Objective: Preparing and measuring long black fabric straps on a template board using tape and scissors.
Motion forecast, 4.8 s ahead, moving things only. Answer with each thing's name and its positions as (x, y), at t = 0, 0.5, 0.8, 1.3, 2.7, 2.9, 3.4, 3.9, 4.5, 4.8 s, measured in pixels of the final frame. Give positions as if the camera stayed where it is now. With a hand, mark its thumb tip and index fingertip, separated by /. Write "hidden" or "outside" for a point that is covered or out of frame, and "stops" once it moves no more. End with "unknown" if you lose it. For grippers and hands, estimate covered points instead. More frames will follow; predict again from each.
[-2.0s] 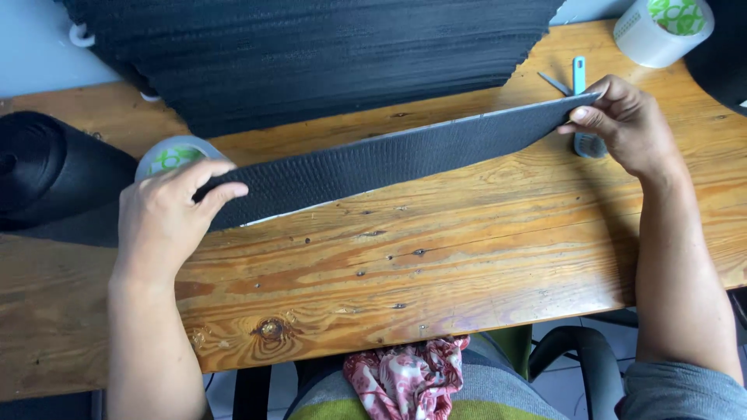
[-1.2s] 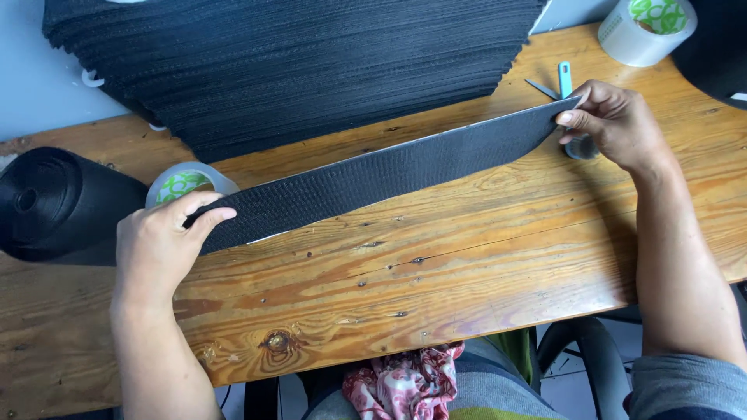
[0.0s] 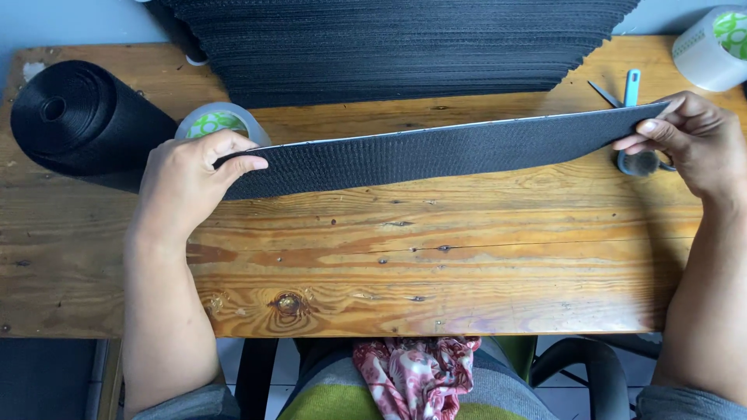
black template strip with logo: (438, 152) (436, 156) (439, 157) (441, 156) (432, 189) (431, 187) (429, 191) stops
left hand: (263, 161)/(254, 148) (262, 163)/(253, 152) (259, 166)/(249, 154) (258, 171)/(253, 162) (279, 243)/(277, 236) (279, 250)/(277, 235) (275, 251)/(273, 235) (273, 254)/(270, 237) (272, 253)/(271, 241) (269, 249)/(270, 237)
right hand: (640, 126)/(649, 127) (642, 124)/(651, 133) (638, 128)/(645, 135) (639, 130)/(643, 135) (600, 168)/(585, 165) (597, 169)/(591, 154) (601, 178)/(594, 141) (590, 175)/(593, 162) (587, 162)/(595, 162) (586, 167)/(595, 163)

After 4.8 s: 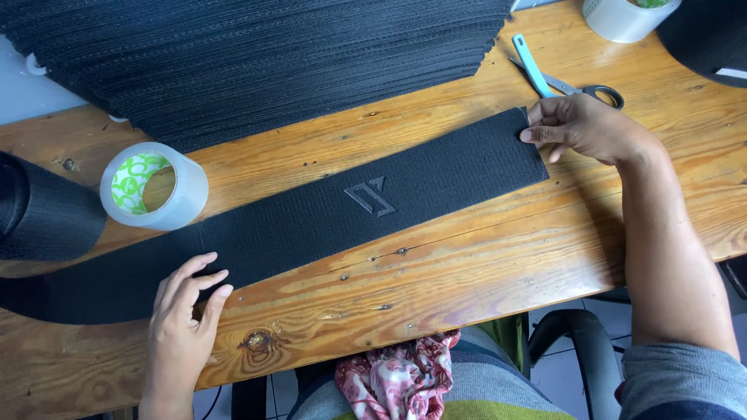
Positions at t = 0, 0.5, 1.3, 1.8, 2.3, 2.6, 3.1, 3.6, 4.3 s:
black template strip with logo: (373, 198) (372, 198) (348, 205) (341, 210) (359, 217) (360, 214) (358, 217) stops
left hand: (225, 288)/(224, 275) (223, 288)/(221, 273) (199, 301)/(202, 271) (380, 182)/(386, 147) (462, 141)/(435, 156) (461, 137)/(423, 153) (457, 136)/(427, 152) (452, 137)/(439, 144) (457, 143)/(443, 132)
right hand: (523, 139)/(531, 133) (522, 141)/(530, 137) (495, 146)/(501, 140) (485, 152)/(478, 141) (471, 164)/(466, 154) (476, 167)/(471, 162) (479, 175)/(477, 178) stops

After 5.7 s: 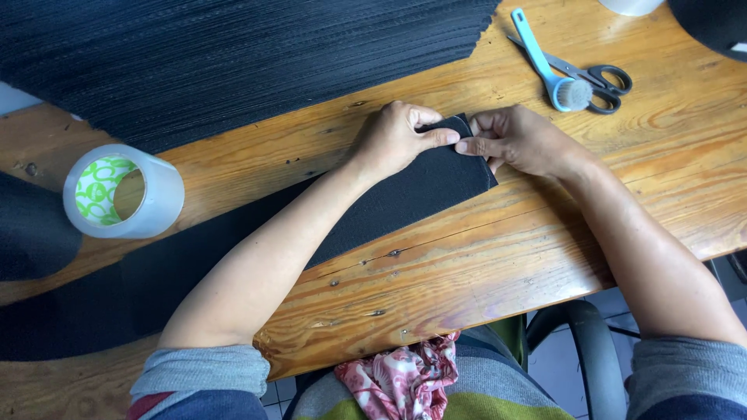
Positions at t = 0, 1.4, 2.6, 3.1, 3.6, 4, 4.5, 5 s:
black template strip with logo: (343, 225) (395, 175) (368, 219) (364, 210) (354, 203) stops
clear tape roll with green core: (124, 191) (110, 193) (499, 76) (530, 58) (530, 58) (530, 58) (530, 27) (527, 5)
left hand: (453, 136)/(442, 123) (150, 231)/(133, 208) (444, 116)/(474, 74) (465, 120)/(458, 67) (347, 167)/(326, 186) (342, 179)/(330, 189) (343, 177)/(337, 183) (347, 170)/(337, 177)
right hand: (459, 151)/(469, 154) (543, 108)/(578, 116) (513, 148)/(551, 143) (514, 138)/(549, 136) (510, 133)/(540, 139) (523, 110)/(530, 132) (536, 67)/(558, 66) (532, 62)/(529, 38)

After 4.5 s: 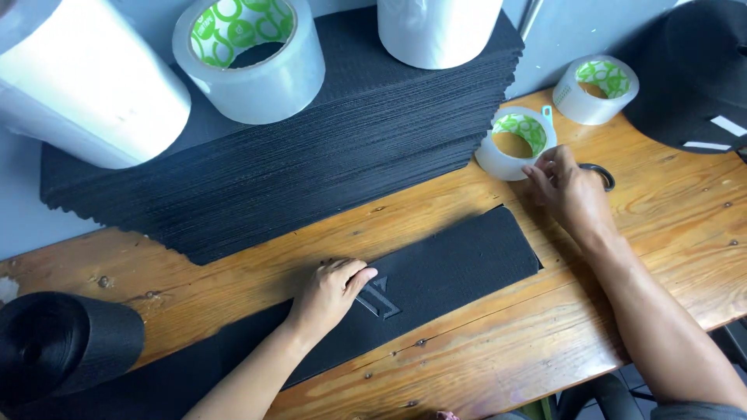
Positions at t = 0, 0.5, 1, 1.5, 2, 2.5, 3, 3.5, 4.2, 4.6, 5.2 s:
black template strip with logo: (381, 294) (380, 293) (379, 292) (377, 290) (378, 291) (377, 289) (380, 288) (379, 289) (387, 286) (406, 278) (398, 273)
roll of black fabric strap: (64, 344) (64, 344) (64, 344) (64, 344) (64, 344) (64, 344) (64, 344) (64, 344) (64, 344) (64, 344) (60, 298)
clear tape roll with green core: (515, 142) (509, 127) stops
left hand: (373, 273)/(367, 277) (376, 267)/(367, 272) (374, 266)/(366, 270) (370, 266)/(362, 266) (370, 265)/(362, 264) (367, 263)/(361, 263) (367, 264)/(361, 264) (369, 266)/(360, 264) (370, 267)/(367, 264) (315, 289)/(315, 272) (100, 307)/(32, 281)
right hand: (525, 171)/(543, 169) (521, 167)/(515, 149) (522, 185)/(522, 186) (523, 178)/(509, 206) (504, 209)/(515, 222) (500, 205)/(510, 220) (505, 211)/(508, 217) (506, 211)/(511, 220) (514, 210)/(533, 224) (524, 204)/(546, 216) (525, 203)/(547, 217)

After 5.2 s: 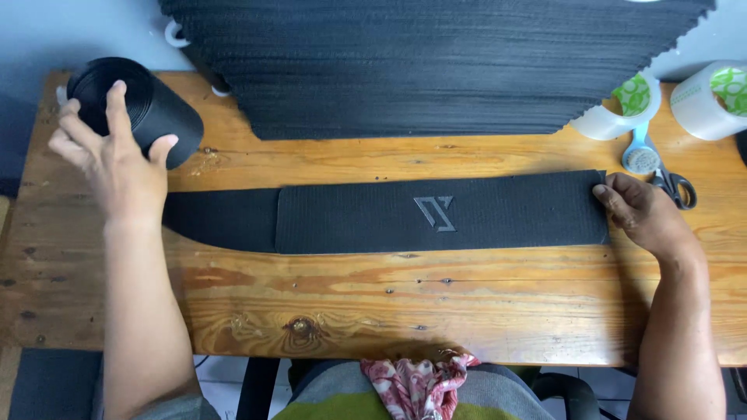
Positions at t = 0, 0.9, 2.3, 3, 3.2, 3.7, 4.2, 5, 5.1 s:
black template strip with logo: (439, 213) (459, 190) stops
roll of black fabric strap: (134, 114) (138, 99) stops
left hand: (168, 138)/(118, 86) (222, 178)/(212, 150) (303, 177)/(300, 155) (301, 179)/(308, 156) (302, 180)/(307, 153) (302, 182)/(305, 155) (301, 182)/(310, 158) (302, 185)/(303, 163) (301, 184)/(304, 163)
right hand: (599, 187)/(616, 208) (622, 176)/(639, 197) (615, 174)/(623, 191) stops

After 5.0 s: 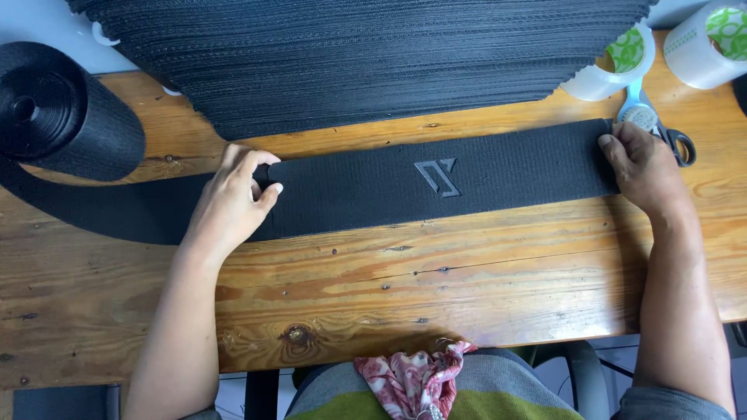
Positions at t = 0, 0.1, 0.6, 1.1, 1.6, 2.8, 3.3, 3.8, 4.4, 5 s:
black template strip with logo: (441, 178) (441, 179) (441, 176) (418, 185) (409, 188) (407, 189) (418, 185) stops
left hand: (275, 190)/(274, 167) (275, 190)/(274, 166) (275, 175)/(279, 161) (255, 180)/(262, 164) (241, 184)/(247, 171) (239, 186)/(245, 173) (246, 185)/(248, 173) (247, 189)/(247, 175) (247, 186)/(248, 175) (243, 184)/(246, 174)
right hand: (605, 140)/(616, 157) (605, 139)/(616, 156) (606, 140)/(618, 157) (588, 149)/(602, 170) (573, 154)/(587, 177) (564, 149)/(579, 172) (579, 142)/(591, 164) stops

